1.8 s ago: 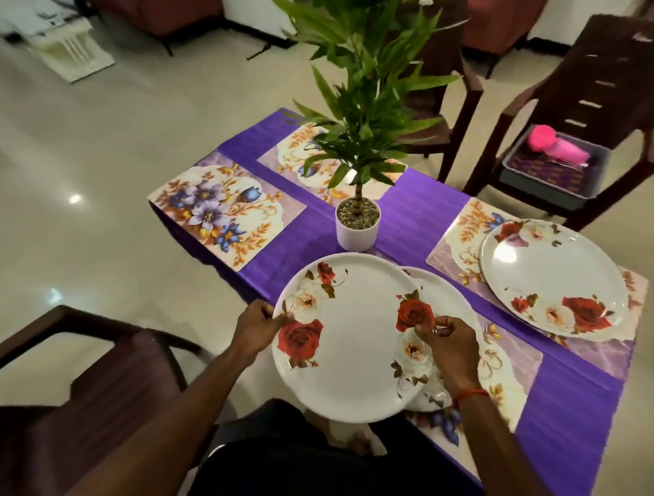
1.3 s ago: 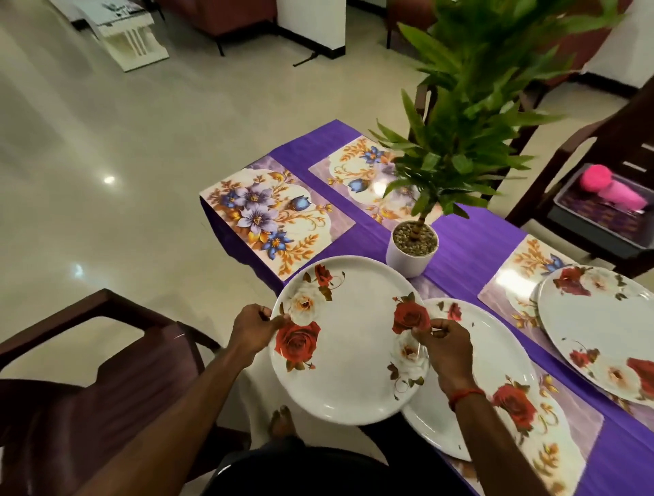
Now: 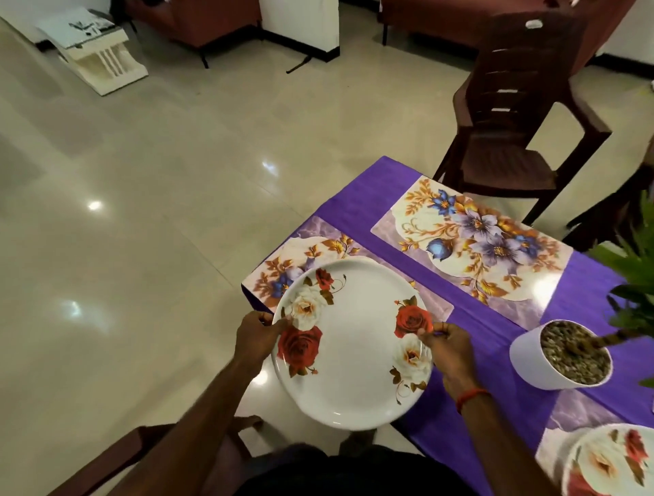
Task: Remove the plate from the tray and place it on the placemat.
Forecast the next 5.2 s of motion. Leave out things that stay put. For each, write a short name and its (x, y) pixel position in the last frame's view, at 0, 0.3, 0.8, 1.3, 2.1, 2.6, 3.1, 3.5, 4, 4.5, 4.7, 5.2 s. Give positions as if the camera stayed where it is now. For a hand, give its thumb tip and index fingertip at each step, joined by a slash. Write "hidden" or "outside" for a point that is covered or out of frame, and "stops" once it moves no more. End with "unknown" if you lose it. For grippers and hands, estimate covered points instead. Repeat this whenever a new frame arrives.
white plate with roses: (353, 342) (344, 324) (332, 296) (333, 293) (332, 292) (330, 288) (318, 269) (281, 241) (220, 197) (228, 168) (242, 151) (278, 116)
left hand: (291, 319)/(279, 324) (290, 299)/(282, 298) (289, 266)/(286, 266) (294, 261)/(290, 261) (296, 261)/(288, 264) (293, 250)/(287, 257) (273, 238)/(265, 245) (237, 219)/(230, 224) (183, 178)/(178, 183) (196, 147)/(191, 151) (214, 132)/(209, 136) (258, 94)/(253, 99)
right hand: (419, 331)/(426, 330) (405, 319)/(413, 318) (389, 306)/(394, 309) (390, 309)/(400, 311) (390, 306)/(399, 317) (395, 297)/(401, 309) (384, 266)/(386, 276) (343, 232)/(349, 238) (275, 189)/(278, 196) (278, 163)/(282, 171) (289, 148)/(292, 156) (320, 118)/(322, 126)

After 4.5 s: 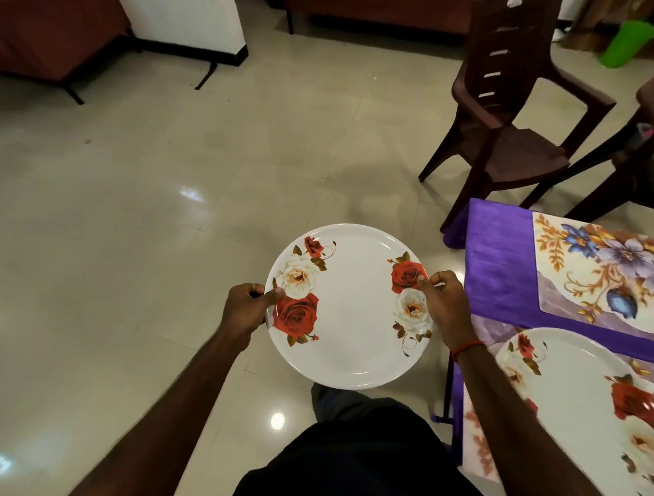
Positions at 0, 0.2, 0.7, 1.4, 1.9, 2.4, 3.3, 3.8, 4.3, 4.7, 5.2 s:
white plate with roses: (349, 306) (345, 268) (355, 195) (393, 128) (450, 117) (504, 112) (587, 145) (624, 182) (649, 219) outside (645, 256)
left hand: (281, 290)/(275, 299) (284, 251)/(278, 258) (307, 170)/(300, 177) (372, 89)/(362, 92) (440, 77)/(430, 77) (509, 74)/(497, 76) (636, 119)/(621, 122) outside outside outside outside
right hand: (422, 275)/(429, 284) (414, 244)/(420, 252) (423, 185)/(428, 195) (450, 145)/(448, 155) (502, 145)/(498, 152) (545, 145)/(540, 151) (587, 179)/(578, 183) (612, 215)/(598, 220) (617, 243)/(601, 247) (612, 248)/(599, 248) (583, 245)/(581, 256)

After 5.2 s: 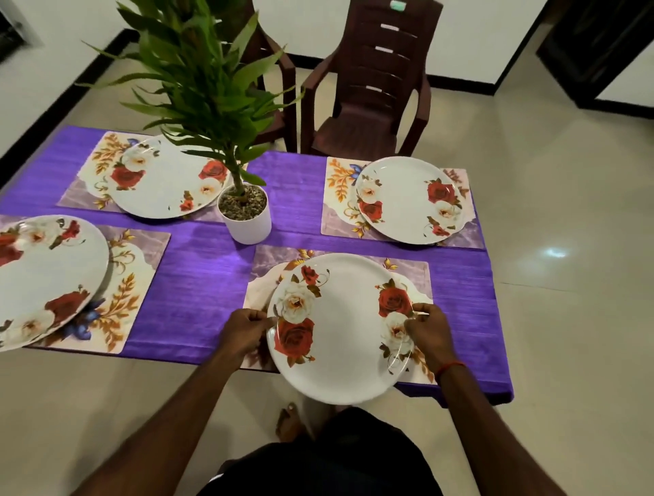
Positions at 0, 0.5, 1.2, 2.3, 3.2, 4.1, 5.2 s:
white plate with roses: (340, 327) (335, 313) (339, 317) (340, 320) (357, 320) (356, 317) (357, 315)
left hand: (276, 321)/(271, 326) (264, 311)/(257, 307) (230, 354)/(221, 342) (256, 321)/(242, 318) (278, 325)/(266, 319) (267, 323)/(263, 321) (271, 323)/(257, 313)
right hand: (407, 325)/(413, 307) (405, 311)/(408, 301) (402, 304)/(404, 304) (404, 313)/(409, 309) (399, 322)/(405, 307) (396, 321)/(400, 303) (390, 311)/(398, 297)

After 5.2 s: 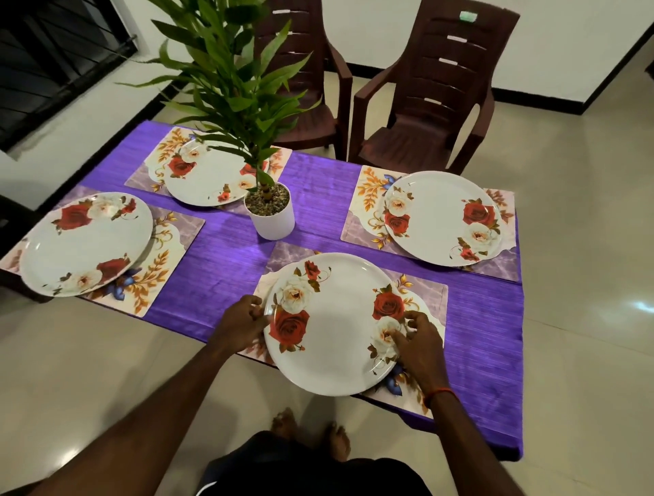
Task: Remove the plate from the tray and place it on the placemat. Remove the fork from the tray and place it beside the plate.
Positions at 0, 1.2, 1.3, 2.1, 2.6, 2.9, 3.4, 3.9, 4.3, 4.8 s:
white plate with roses: (335, 323) (167, 332) (167, 332) hidden hidden hidden hidden hidden hidden hidden
left hand: (270, 318)/(260, 306) (41, 377)/(21, 354) (10, 388)/outside outside outside outside outside outside outside outside
right hand: (392, 330)/(404, 316) (83, 350)/(80, 330) (53, 361)/(54, 339) outside outside outside outside outside outside outside

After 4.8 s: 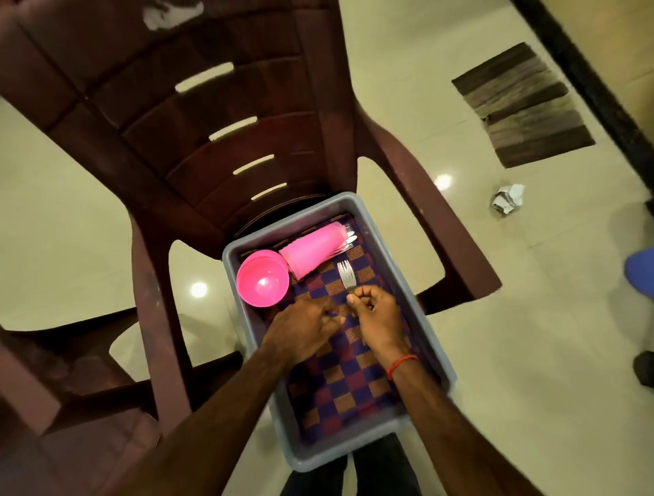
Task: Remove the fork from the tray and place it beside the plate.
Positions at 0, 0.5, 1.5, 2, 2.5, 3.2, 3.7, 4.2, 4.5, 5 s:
stack of pink cups: (314, 248) (314, 248) (314, 248) (328, 240) (349, 296) (341, 322) stops
bunch of steel forks: (349, 281) (407, 337) (378, 354) (369, 311) (380, 303) (382, 300) (381, 298) (407, 310) (481, 380) outside
steel fork: hidden hidden hidden hidden (334, 255) (342, 267) (346, 263) (366, 322) (442, 425) outside
left hand: (343, 315)/(338, 313) (410, 338)/(417, 346) (384, 358)/(378, 354) (336, 269)/(321, 229) (357, 301)/(341, 285) (330, 277)/(321, 269) (339, 276)/(327, 266) (357, 316)/(360, 314) (446, 427)/(449, 377) outside
right hand: (350, 297)/(351, 300) (411, 339)/(404, 340) (375, 363)/(369, 351) (371, 322)/(363, 319) (382, 315)/(374, 311) (388, 312)/(380, 308) (388, 312)/(380, 311) (409, 324)/(402, 329) (492, 415)/(467, 407) outside

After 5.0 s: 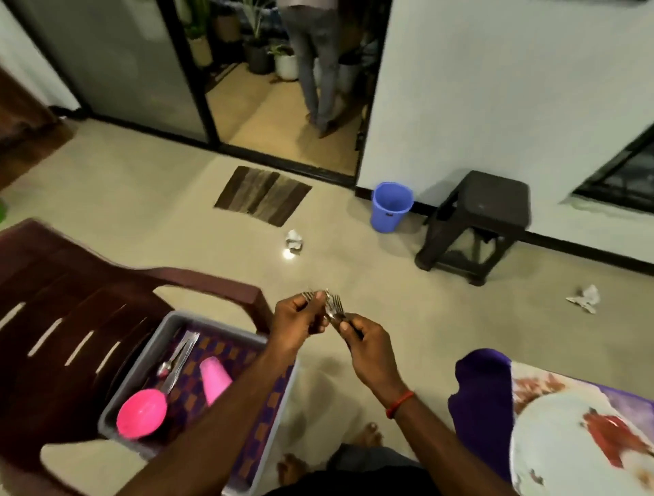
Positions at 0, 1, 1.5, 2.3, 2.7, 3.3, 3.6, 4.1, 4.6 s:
white plate with roses: (585, 450) (585, 450) (585, 450) (594, 494) outside outside stops
bunch of steel forks: (338, 312) (507, 338) (521, 339) (586, 379) (587, 382) (614, 372) (615, 363) (593, 367) (605, 381)
steel fork: (316, 305) (527, 326) (577, 351) outside outside (648, 421) (625, 395) (593, 381) (596, 384)
left hand: (322, 296)/(328, 307) (512, 310)/(521, 325) (563, 331)/(559, 342) (583, 397)/(577, 393) (587, 403)/(580, 398) (652, 406)/(622, 401) (638, 394)/(621, 387) (602, 392)/(587, 384) (597, 391)/(590, 388)
right hand: (342, 324)/(332, 324) (520, 332)/(510, 327) (556, 355)/(548, 343) outside outside (623, 419)/(629, 417) (604, 396)/(609, 404) (566, 380)/(557, 382) (567, 378)/(563, 389)

